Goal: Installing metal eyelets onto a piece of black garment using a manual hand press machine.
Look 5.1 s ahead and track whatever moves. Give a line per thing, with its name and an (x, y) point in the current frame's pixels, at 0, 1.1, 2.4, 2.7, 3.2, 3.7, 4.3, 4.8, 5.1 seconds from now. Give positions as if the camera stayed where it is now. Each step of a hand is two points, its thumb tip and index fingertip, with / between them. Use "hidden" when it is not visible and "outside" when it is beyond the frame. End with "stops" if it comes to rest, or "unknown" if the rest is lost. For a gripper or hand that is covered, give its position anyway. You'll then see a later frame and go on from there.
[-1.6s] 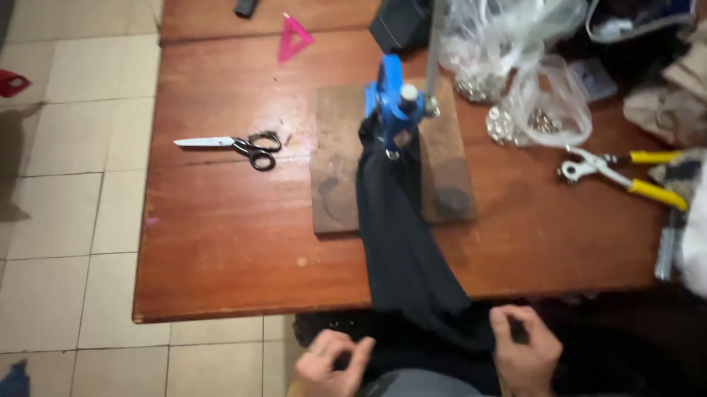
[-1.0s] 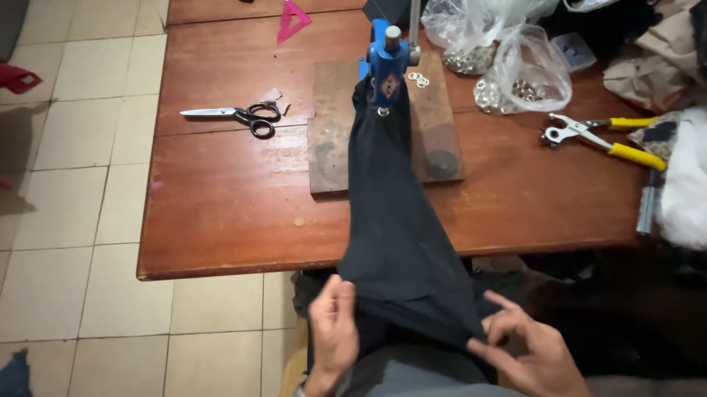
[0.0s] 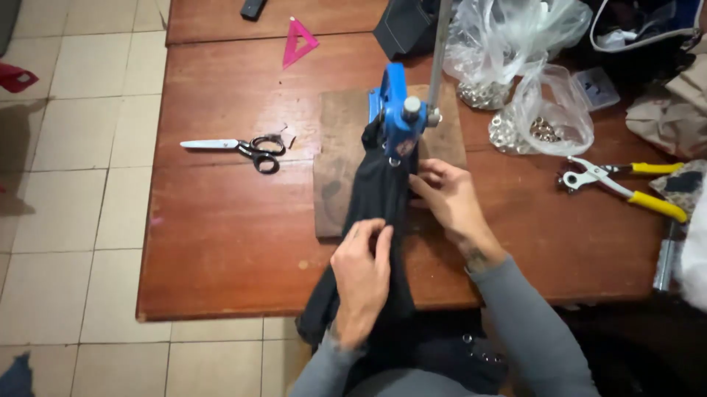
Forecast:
black garment: (381, 215) (399, 246) (406, 279) (403, 281) (401, 286) (398, 289) (395, 295) (414, 314) (409, 275)
left hand: (387, 228)/(382, 223) (381, 149)/(381, 136) (413, 264)/(406, 247) (398, 255)/(395, 235) (400, 266)/(397, 253) (402, 268)/(395, 257) (403, 273)/(404, 254) (408, 243)/(401, 245) (385, 196)/(390, 198)
right hand: (413, 182)/(412, 170) (414, 141)/(407, 128) (536, 144)/(538, 132) (531, 131)/(533, 124) (551, 121)/(550, 116) (414, 170)/(421, 146) (425, 223)/(419, 207) (512, 237)/(475, 248) (420, 194)/(417, 190)

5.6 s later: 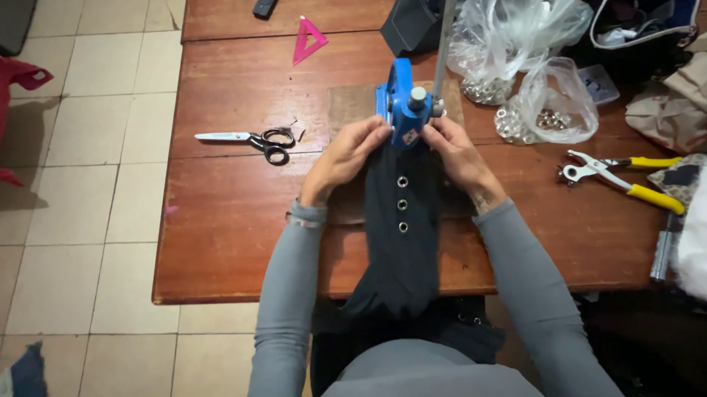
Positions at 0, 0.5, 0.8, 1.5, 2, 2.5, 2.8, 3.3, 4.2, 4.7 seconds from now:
black garment: (402, 243) (395, 230) (390, 226) (393, 226) (395, 223) (397, 224) (396, 224) (396, 223) (392, 275) (443, 249)
left hand: (387, 132)/(385, 141) (383, 93)/(380, 101) (371, 95)/(367, 95) (375, 139)/(372, 151) (375, 124)/(369, 135) (373, 120)/(371, 135) (374, 119)/(372, 133) (375, 121)/(373, 133) (368, 249)/(363, 243) (419, 253)/(418, 246)
right hand: (423, 130)/(419, 135) (421, 110)/(429, 98) (410, 155)/(416, 171) (429, 125)/(427, 138) (427, 119)/(417, 121) (426, 119)/(417, 125) (424, 118)/(412, 127) (424, 120)/(413, 128) (408, 263)/(414, 260) (488, 206)/(482, 211)

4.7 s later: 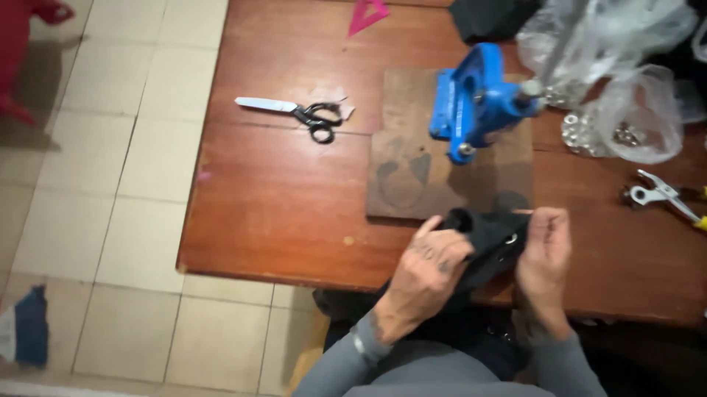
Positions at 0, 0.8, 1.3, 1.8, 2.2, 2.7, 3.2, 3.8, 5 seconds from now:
black garment: (486, 254) (470, 199) (537, 153) (545, 145) (527, 149) (459, 245) (455, 248) (468, 245) (504, 333)
left hand: (462, 256)/(465, 249) (348, 89)/(343, 86) (378, 109)/(383, 122) (360, 112)/(376, 122) (358, 120)/(373, 129) (398, 56)/(404, 40) (413, 14)/(414, 16) (466, 135)/(455, 135) (484, 300)/(488, 272)
right hand: (540, 213)/(530, 217) (554, 217)/(530, 209) (562, 94)/(543, 72) (566, 111)/(546, 95) (576, 92)/(551, 48) (500, 269)/(505, 240) (496, 276)/(517, 246) (503, 265)/(520, 247) (519, 270)/(520, 257)

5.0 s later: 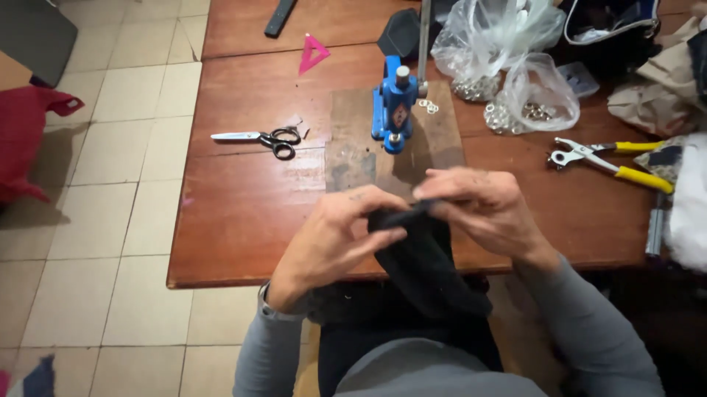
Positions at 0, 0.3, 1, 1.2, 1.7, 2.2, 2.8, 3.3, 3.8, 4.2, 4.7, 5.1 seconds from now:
black garment: (422, 262) (406, 267) (403, 257) (407, 242) (406, 215) (408, 210) (407, 208) (402, 200) (402, 195) (398, 191) (396, 189) (390, 189)
left hand: (400, 235)/(399, 211) (395, 247)/(361, 237) (398, 233)/(374, 224) (395, 203)/(375, 198) (385, 158)/(386, 154) (384, 131)/(385, 127) (382, 106)/(383, 110) (365, 134)/(358, 134) (370, 142)/(365, 141) (362, 121)/(364, 128) (359, 103)/(364, 111) (357, 88)/(362, 97)
right hand: (431, 212)/(427, 198) (436, 201)/(432, 191) (429, 232)/(429, 220) (428, 206)/(433, 198) (420, 163)/(417, 151) (422, 150)/(424, 143) (414, 119)/(405, 117) (434, 130)/(434, 131) (416, 148)/(418, 151) (417, 115)/(414, 125) (414, 94)/(408, 96) (408, 95)/(410, 93)

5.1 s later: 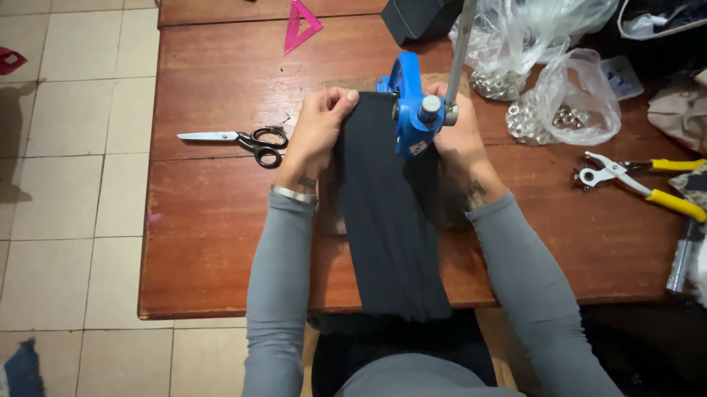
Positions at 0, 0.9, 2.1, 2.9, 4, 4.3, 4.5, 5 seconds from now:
black garment: (392, 215) (396, 230) (400, 226) stops
left hand: (355, 94)/(361, 103) (398, 164)/(396, 147) (393, 146)/(390, 144) (390, 147)/(390, 136) (408, 165)/(400, 138) stops
right hand: (416, 109)/(419, 106) (423, 97)/(429, 92) (421, 141)/(424, 149) (418, 134)/(422, 148) (424, 140)/(427, 145) (432, 137)/(434, 137) (483, 96)/(492, 93) (470, 99)/(477, 96)

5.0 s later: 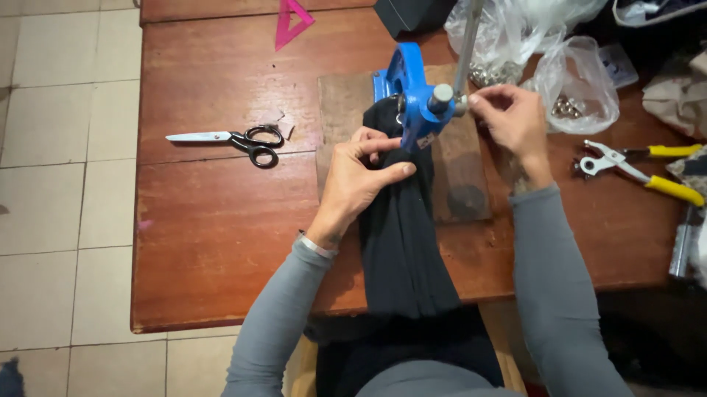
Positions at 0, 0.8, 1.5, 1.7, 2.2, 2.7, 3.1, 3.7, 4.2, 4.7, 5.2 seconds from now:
black garment: (402, 226) (401, 224) (396, 233) (394, 233) (395, 232) (390, 238) (394, 236) (392, 235) (392, 244) (398, 235) (399, 228)
metal lever of the blue hand press: (468, 44) (468, 44) (468, 44) (468, 44) (468, 44) (468, 44) (468, 44) (401, 179) (460, 215) outside outside
thin silver washer ring: (467, 100) (468, 108) (401, 157) (399, 156) (402, 158) (392, 161) (398, 151) (398, 151) (398, 151) (398, 151) (403, 148)
left hand: (411, 170)/(403, 143) (409, 171)/(402, 145) (407, 172)/(403, 143) (406, 171)/(402, 143) (407, 174)/(402, 139) (402, 178)/(392, 138) (400, 170)/(396, 139) (402, 167)/(392, 137) (407, 175)/(399, 141) (401, 167)/(395, 134) (387, 129)/(375, 89)
right hand: (471, 99)/(478, 96) (473, 109)/(477, 104) (412, 157)/(412, 145) (412, 161)/(414, 147) (415, 164)/(423, 152) (405, 168)/(403, 148) (410, 170)/(415, 135) (635, 385)/(579, 286) (422, 330)/(446, 341) (474, 96)/(475, 76) (419, 129)/(411, 112)

